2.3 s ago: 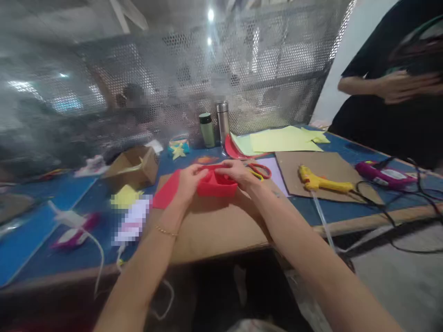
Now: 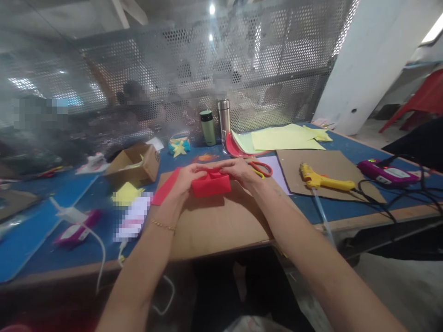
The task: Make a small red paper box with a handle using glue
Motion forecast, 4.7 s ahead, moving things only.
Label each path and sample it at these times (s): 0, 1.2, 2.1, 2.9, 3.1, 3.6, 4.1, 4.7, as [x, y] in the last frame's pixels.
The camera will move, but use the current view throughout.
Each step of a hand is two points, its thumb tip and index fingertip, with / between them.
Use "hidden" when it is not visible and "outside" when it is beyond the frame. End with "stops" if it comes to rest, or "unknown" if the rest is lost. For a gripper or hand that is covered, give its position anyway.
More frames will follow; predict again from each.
left hand: [208, 173]/[207, 169] [197, 168]/[200, 163] [204, 165]/[198, 162] [206, 174]/[210, 173] [209, 176]/[211, 179] [207, 173]/[208, 178] [209, 175]/[210, 178] [214, 178]/[212, 183]

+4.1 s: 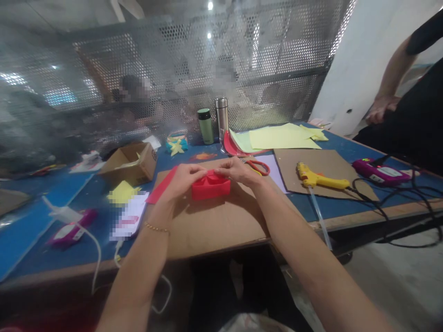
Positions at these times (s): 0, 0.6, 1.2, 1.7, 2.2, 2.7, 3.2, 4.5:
left hand: [206, 173]/[208, 177] [211, 176]/[209, 182] [208, 174]/[206, 179] [208, 174]/[208, 180] [210, 177]/[209, 183] [205, 171]/[202, 178] [200, 160]/[200, 169] [209, 172]/[208, 174]
right hand: [210, 172]/[223, 178] [208, 175]/[220, 179] [213, 174]/[221, 179] [214, 173]/[223, 179] [212, 175]/[219, 181] [214, 173]/[221, 178] [216, 170]/[219, 175] [213, 172]/[214, 177]

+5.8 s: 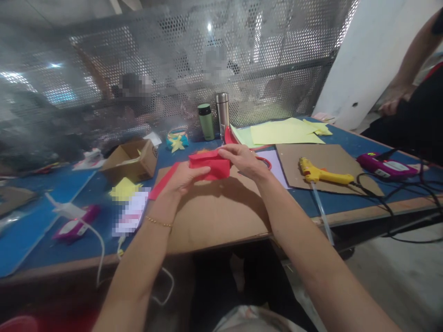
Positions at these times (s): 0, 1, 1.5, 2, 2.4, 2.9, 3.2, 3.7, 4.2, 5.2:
folded red paper box: [210, 165] [197, 155] [199, 156] [200, 157] [206, 160] [208, 157] [209, 159] [208, 160] [204, 164] [203, 160]
left hand: [213, 169]/[209, 160] [201, 158]/[194, 153] [204, 159]/[198, 153] [205, 161]/[201, 153] [208, 165]/[207, 157] [210, 167]/[207, 162] [210, 166]/[208, 163] [209, 163]/[207, 160] [207, 161]/[204, 156] [204, 161]/[203, 155]
right hand: [216, 151]/[219, 159] [214, 150]/[220, 157] [210, 160]/[218, 161] [210, 156]/[217, 156] [211, 158]/[219, 161] stops

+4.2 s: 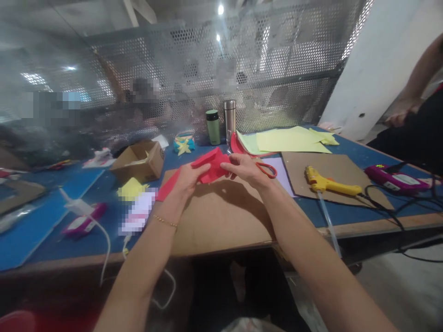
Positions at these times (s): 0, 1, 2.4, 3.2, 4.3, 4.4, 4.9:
folded red paper box: [211, 166] [210, 162] [215, 160] [211, 158] [207, 157] [208, 156] [203, 155]
right hand: [219, 163]/[226, 166] [221, 162]/[228, 164] [219, 162]/[224, 166] [216, 163]/[218, 164] [222, 151]/[226, 161] [224, 150]/[227, 160] [222, 154]/[225, 162]

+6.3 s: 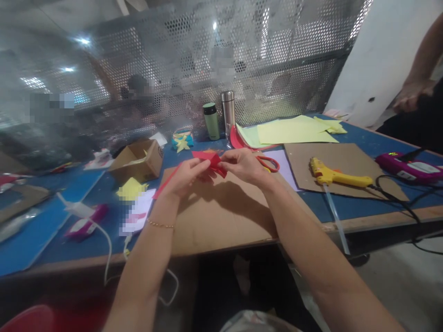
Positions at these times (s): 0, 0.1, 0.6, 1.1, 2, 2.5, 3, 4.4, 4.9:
folded red paper box: [210, 162] [211, 162] [210, 164] [201, 160] [197, 154] [197, 153] [197, 158] [202, 157] [202, 154]
left hand: [213, 164]/[214, 167] [213, 164]/[214, 168] [212, 164]/[211, 172] [202, 164]/[202, 166] [209, 161]/[207, 161] [214, 160]/[208, 163] [208, 161]/[206, 163] [207, 156]/[208, 162] [203, 162]/[207, 160]
right hand: [218, 164]/[222, 172] [219, 163]/[225, 170] [217, 165]/[220, 172] [217, 171]/[218, 177] [208, 166]/[211, 167] [212, 166]/[214, 165] [214, 164]/[215, 164] stops

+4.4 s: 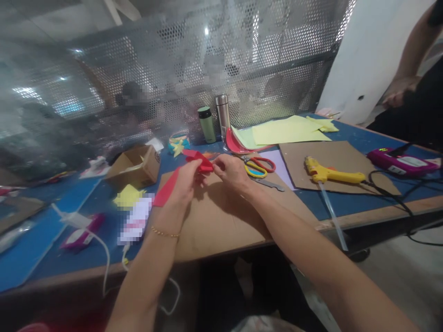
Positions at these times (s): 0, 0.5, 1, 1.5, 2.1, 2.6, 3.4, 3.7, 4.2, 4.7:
folded red paper box: [199, 160] [199, 158] [196, 161] [197, 161] [199, 159] [200, 157] [203, 150] [207, 145] stops
left hand: [204, 160]/[205, 165] [200, 166]/[204, 164] [200, 168]/[201, 165] [203, 169]/[204, 167] [203, 154]/[205, 162] [210, 158]/[208, 166] [216, 159]/[210, 162] [220, 157]/[212, 161] [218, 156]/[210, 160] [222, 156]/[215, 162]
right hand: [213, 167]/[212, 170] [214, 166]/[212, 170] [212, 169]/[207, 172] [211, 166]/[205, 170] [216, 169]/[199, 161] [212, 169]/[201, 165] [208, 167]/[207, 167] [211, 163]/[210, 164] stops

